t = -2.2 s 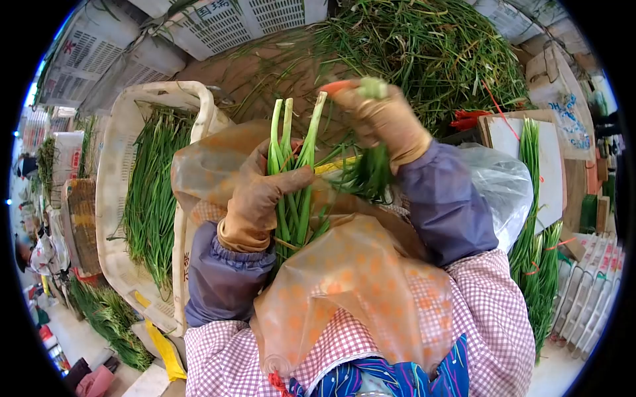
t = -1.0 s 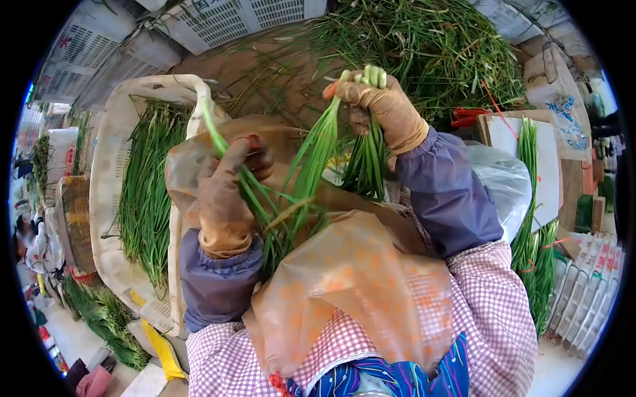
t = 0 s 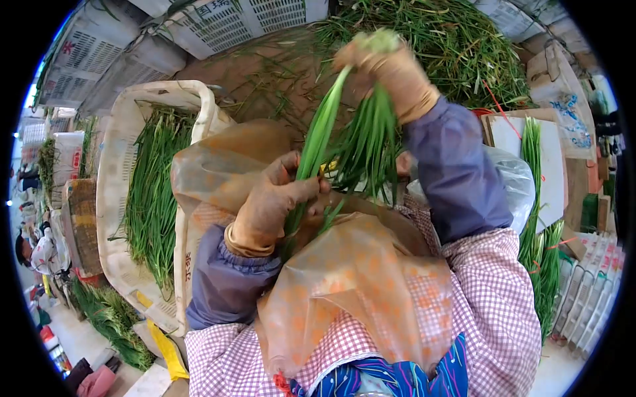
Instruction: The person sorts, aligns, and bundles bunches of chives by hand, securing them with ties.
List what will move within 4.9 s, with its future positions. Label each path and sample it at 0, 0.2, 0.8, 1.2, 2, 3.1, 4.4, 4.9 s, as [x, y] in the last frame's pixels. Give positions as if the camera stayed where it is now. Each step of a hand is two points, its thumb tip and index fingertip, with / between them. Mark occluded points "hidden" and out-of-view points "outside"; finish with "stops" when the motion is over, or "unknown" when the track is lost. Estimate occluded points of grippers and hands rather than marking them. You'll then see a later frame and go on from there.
bunch of cleaned chives: [373, 129] [416, 104] [470, 115] [480, 125] [403, 134] [388, 142] [401, 106] [489, 151]
few loose chive stalks: [313, 154] [348, 103] [410, 67] hidden hidden hidden hidden hidden
left hand: [313, 177]/[315, 166] [302, 205]/[303, 190] [335, 224]/[352, 185] [248, 81]/[244, 52] [436, 140]/[435, 112] [411, 142]/[418, 119] [422, 65]/[419, 50] outside
right hand: [348, 51]/[347, 56] [480, 16]/[477, 19] [517, 48]/[509, 47] [551, 69]/[537, 70] [444, 28]/[412, 6] [423, 78]/[422, 46] [382, 148]/[438, 67] [499, 194]/[494, 150]

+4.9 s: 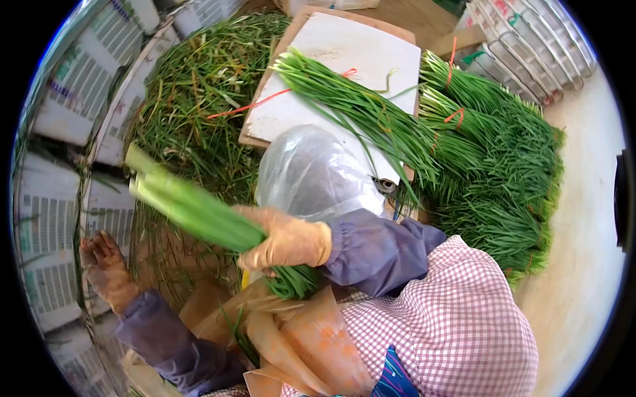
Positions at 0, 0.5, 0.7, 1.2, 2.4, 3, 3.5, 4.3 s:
bunch of cleaned chives: [224, 226] [345, 81] [334, 104] [326, 114] [314, 111] stops
red plastic tie: [258, 102] [258, 102] [266, 101] hidden [278, 145] stops
left hand: [97, 246]/[100, 232] [221, 107]/[217, 93] [258, 106]/[260, 91] [282, 125]/[283, 120] [293, 62]/[295, 71] [231, 81]/[229, 85] [150, 153]/[140, 142] [240, 115]/[240, 106]
right hand: [245, 270]/[216, 232] [333, 97]/[312, 84] [308, 105]/[310, 87] [302, 123]/[314, 92] [300, 86]/[300, 85] [320, 82]/[325, 81] [322, 68]/[317, 64] [317, 55]/[315, 61]

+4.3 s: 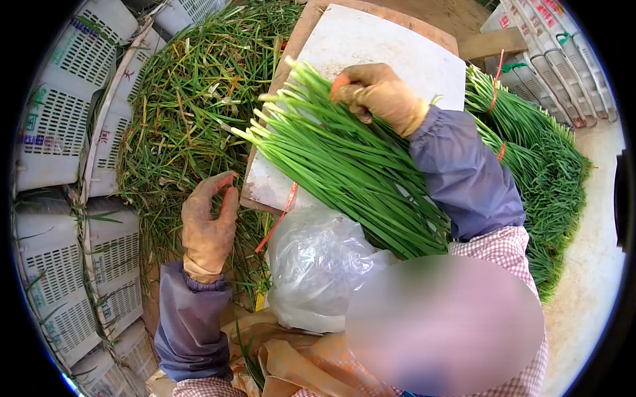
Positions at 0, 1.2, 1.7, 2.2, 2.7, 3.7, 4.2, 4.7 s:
bunch of cleaned chives: [338, 179] [345, 182] [350, 172] [356, 193] stops
left hand: [232, 191]/[230, 175] [264, 119]/[263, 120] [270, 112]/[263, 110] [250, 158]/[248, 144] [314, 132]/[312, 124] [348, 114]/[339, 108] [326, 119]/[336, 104] [322, 131]/[331, 114]
right hand: [338, 91]/[335, 100] [589, 122]/[584, 124] unknown

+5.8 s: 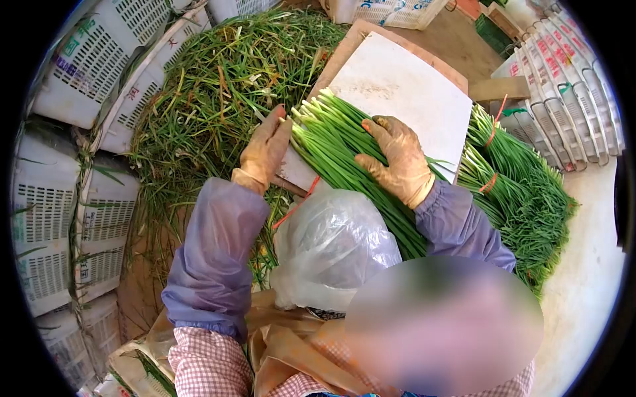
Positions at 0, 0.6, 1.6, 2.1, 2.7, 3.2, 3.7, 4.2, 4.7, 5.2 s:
bunch of cleaned chives: [348, 174] [347, 167] [340, 163] stops
bunch of untrimmed chives: hidden hidden hidden hidden hidden [187, 381] [187, 381] [188, 381] [187, 389] outside
left hand: [287, 122]/[281, 111] [309, 120]/[304, 110] [295, 105]/[294, 107] [244, 94]/[252, 98] unknown
right hand: [361, 161]/[370, 122] [350, 185]/[363, 130] [360, 162]/[367, 136] [346, 163]/[351, 137] [161, 274]/[161, 248] [149, 387]/[143, 377] outside outside outside outside

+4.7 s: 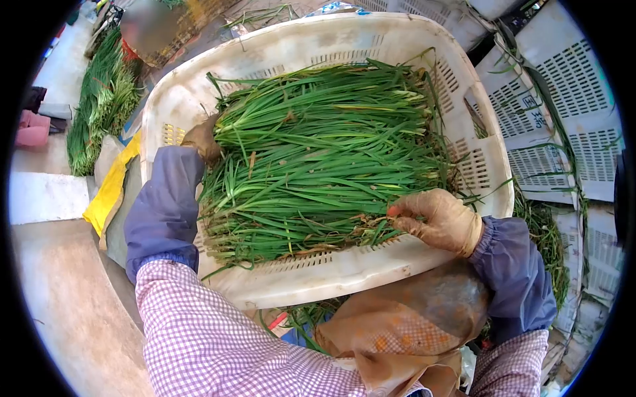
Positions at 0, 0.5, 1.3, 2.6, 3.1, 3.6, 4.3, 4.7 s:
bunch of untrimmed chives: [313, 114] [345, 90] [395, 100] [470, 312] [437, 317] [436, 297] [586, 248] [521, 185]
left hand: [230, 144]/[217, 113] [246, 114]/[258, 68] [425, 100]/[417, 65] outside/[551, 374] [485, 371]/[481, 349] [500, 326]/[495, 326] [553, 328]/[555, 314] [513, 222]/[511, 210]
right hand: [399, 226]/[396, 217] [262, 114]/[244, 37] [374, 90]/[373, 49] [576, 356]/[580, 341] [507, 329]/[496, 319] [483, 289]/[456, 277] [583, 322]/[587, 296] [477, 262]/[474, 254]

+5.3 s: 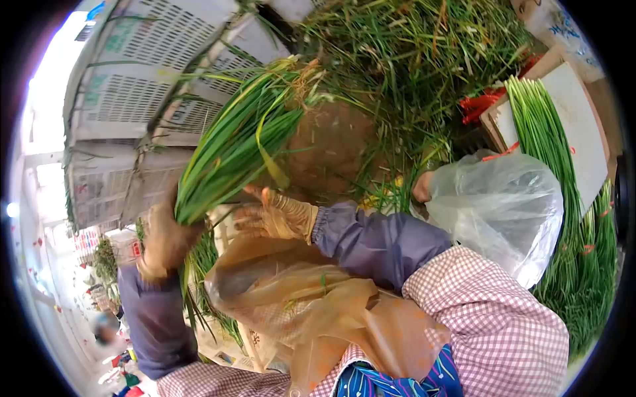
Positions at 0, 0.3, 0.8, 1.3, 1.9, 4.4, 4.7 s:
bunch of untrimmed chives: [234, 144] [232, 254] [253, 272] [255, 272] [260, 268] hidden [264, 268]
left hand: [207, 228]/[190, 186] [239, 334]/[214, 312] [268, 338]/[249, 326] [272, 336]/[251, 324] [282, 334]/[271, 323] unknown
right hand: [264, 189]/[238, 194] [272, 150]/[250, 152] [302, 46]/[307, 44] [282, 211]/[272, 199] [278, 246]/[282, 227] [289, 228]/[291, 218] [300, 264]/[302, 257]

